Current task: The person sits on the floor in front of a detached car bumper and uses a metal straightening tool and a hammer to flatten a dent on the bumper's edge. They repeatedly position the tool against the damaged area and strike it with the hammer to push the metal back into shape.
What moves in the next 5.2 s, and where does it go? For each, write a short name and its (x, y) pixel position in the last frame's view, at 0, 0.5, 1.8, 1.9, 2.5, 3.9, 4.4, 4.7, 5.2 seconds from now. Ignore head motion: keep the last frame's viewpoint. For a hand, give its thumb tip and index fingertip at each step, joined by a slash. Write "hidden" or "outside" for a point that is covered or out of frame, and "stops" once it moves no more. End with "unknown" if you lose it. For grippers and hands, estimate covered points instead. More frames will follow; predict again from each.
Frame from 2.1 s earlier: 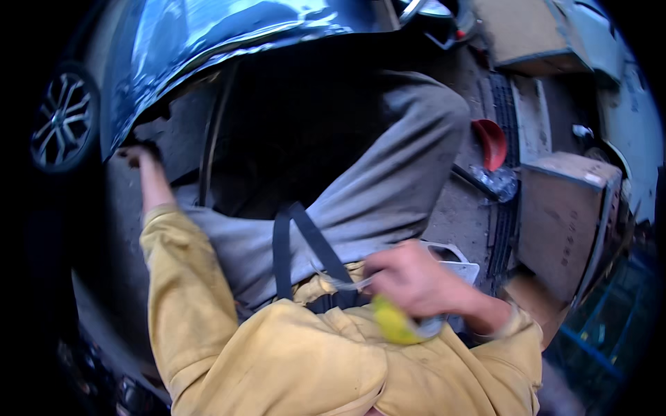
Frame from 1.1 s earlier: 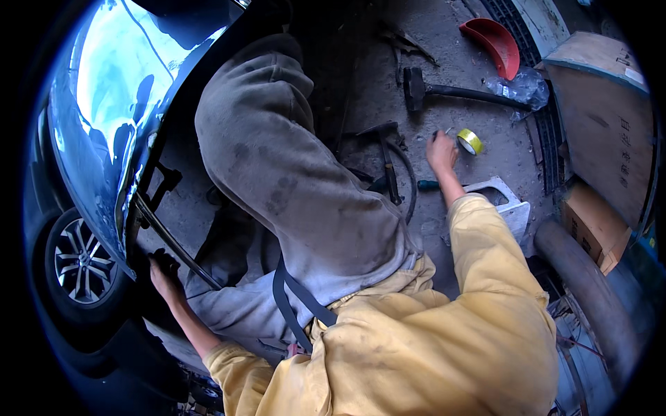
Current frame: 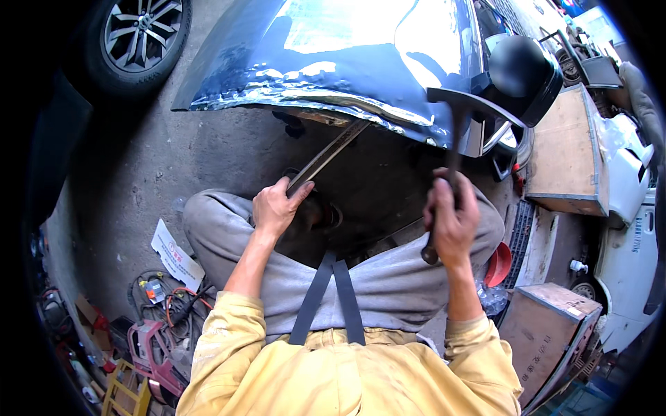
black body hammer with curved head: (451, 161) (621, 170) (410, 167) (437, 154) (548, 150) (415, 173) (425, 166) (584, 195) (380, 195)

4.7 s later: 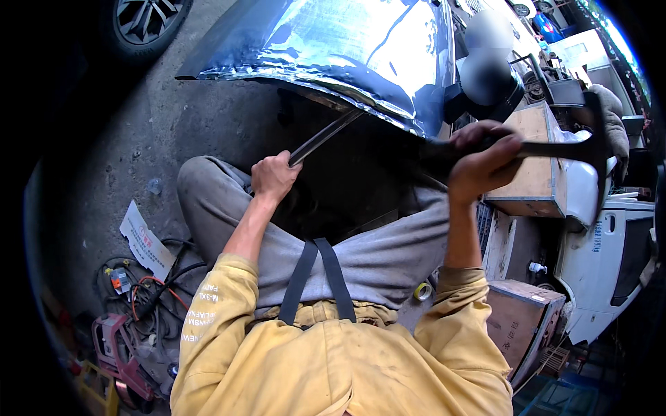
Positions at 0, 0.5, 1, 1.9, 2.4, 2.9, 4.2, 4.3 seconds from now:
long flat metal pry bar: (319, 139) (316, 138) (315, 130) (287, 131) (295, 144) (300, 156) (293, 144) (292, 145)
black body hammer with curved head: (531, 150) (365, 173) hidden hidden hidden hidden hidden hidden
left hand: (300, 161)/(287, 164) (297, 160)/(282, 164) (294, 153)/(279, 157) (221, 165)/(205, 163) (239, 182)/(230, 183) (258, 192)/(255, 185) (230, 166)/(232, 158) (230, 167)/(231, 159)
right hand: (504, 139)/(481, 135) (360, 182)/(363, 187) (321, 189)/(323, 190) (327, 112)/(304, 118) (330, 119)/(311, 128) (324, 132)/(313, 145) (318, 124)/(310, 141) (316, 125)/(309, 142)

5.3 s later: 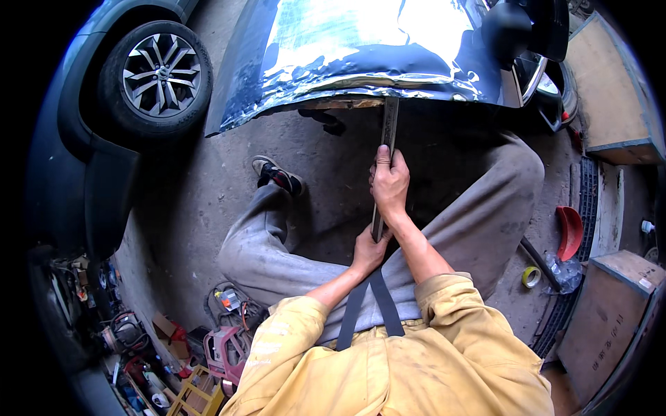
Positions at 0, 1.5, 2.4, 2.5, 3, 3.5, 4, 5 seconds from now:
long flat metal pry bar: (385, 166) (426, 157) (436, 160) (433, 159) (428, 161) (453, 146) (438, 157) (416, 171)
left hand: (391, 228)/(384, 226) (454, 171)/(457, 195) (300, 88)/(319, 88) (301, 88)/(319, 87) (300, 87)/(316, 85) (301, 86)/(321, 85) (290, 97)/(310, 87) (296, 89)/(308, 86)
right hand: (382, 146)/(378, 162) (471, 211)/(475, 203) (477, 237)/(490, 241) (477, 236)/(486, 237) (469, 228)/(475, 227) (510, 220)/(509, 202) (493, 214)/(492, 196) (479, 263)/(479, 240)

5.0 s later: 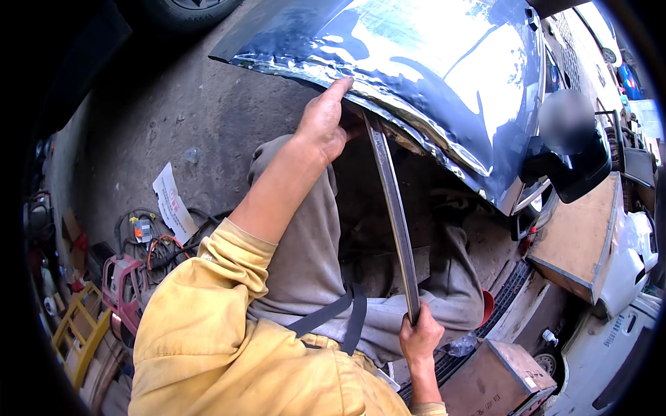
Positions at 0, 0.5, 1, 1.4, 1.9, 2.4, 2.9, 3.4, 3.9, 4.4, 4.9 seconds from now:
long flat metal pry bar: (395, 213) (413, 221) (401, 203) (396, 197) (427, 204) (396, 195) (416, 193) (415, 223) (380, 261) (387, 254) (437, 303)
left hand: (350, 76)/(360, 80) (349, 71)/(357, 76) (347, 72)/(353, 77) (348, 72)/(358, 78) (350, 72)/(359, 78) (346, 72)/(358, 78) (350, 69)/(359, 74) (330, 89)/(341, 100) (387, 91)/(397, 91) (386, 95)/(397, 98) (383, 91)/(393, 91)
right hand: (411, 319)/(420, 302) (416, 326)/(429, 309) (410, 284)/(417, 272) (403, 270)/(411, 257) (445, 300)/(451, 283) (419, 265)/(426, 251) (437, 274)/(441, 258) (412, 325)/(422, 313) (392, 338)/(402, 326) (393, 332)/(401, 322) (400, 364)/(408, 362)

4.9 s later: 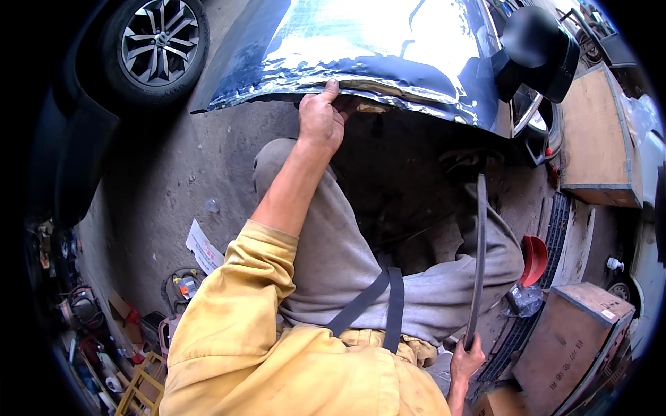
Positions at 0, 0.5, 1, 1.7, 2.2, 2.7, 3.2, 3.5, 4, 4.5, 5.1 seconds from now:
long flat metal pry bar: (481, 262) (485, 261) (484, 248) (454, 247) (411, 225) (400, 208) (374, 205) (378, 205) (393, 188) (417, 182) (412, 174)
left hand: (330, 78)/(339, 75) (328, 70)/(340, 70) (333, 71)/(338, 71) (324, 79)/(339, 80) (327, 76)/(341, 74) (343, 104)/(366, 115) (369, 112)/(381, 124) (375, 100)/(387, 112) (366, 88)/(391, 109) (366, 93)/(401, 123) (380, 102)/(395, 138)
right hand: (463, 338)/(471, 334) (450, 337)/(458, 330) (452, 334)/(458, 330) (447, 333)/(454, 322) (439, 326)/(445, 317) (419, 310)/(428, 305) (369, 289)/(383, 281) (367, 285)/(382, 270) (403, 265)/(412, 247) (444, 258)/(449, 242) (439, 236)/(440, 223)

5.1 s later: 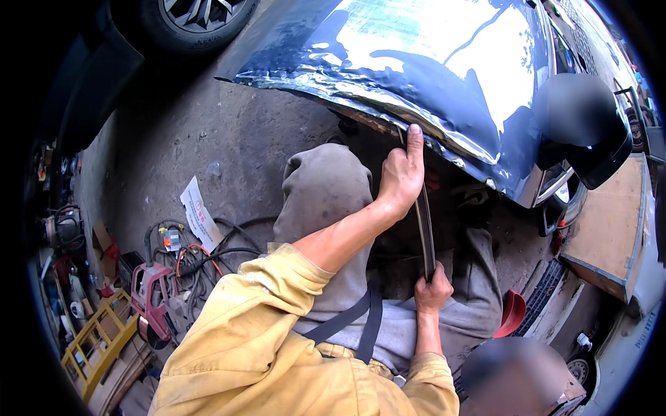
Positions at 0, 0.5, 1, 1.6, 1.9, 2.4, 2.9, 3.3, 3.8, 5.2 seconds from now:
long flat metal pry bar: (424, 210) (439, 207) (426, 206) (406, 196) (402, 194) (403, 197) (407, 195) (410, 187) (411, 191) (349, 207)
left hand: (418, 131)/(420, 170) (419, 119)/(438, 150) (391, 117)/(413, 161) (375, 108)/(392, 153) (382, 110)/(384, 159) (375, 103)/(392, 147) (355, 103)/(386, 146) (363, 103)/(380, 152) (372, 108)/(399, 138) (387, 293)/(381, 303)
right hand: (429, 273)/(434, 262) (454, 283)/(458, 273) (451, 301)/(459, 284) (427, 284)/(436, 268) (419, 272)/(426, 255) (425, 278)/(433, 261) (441, 288)/(447, 267) (444, 271)/(448, 252) (442, 265)/(448, 247) (360, 240)/(365, 232)

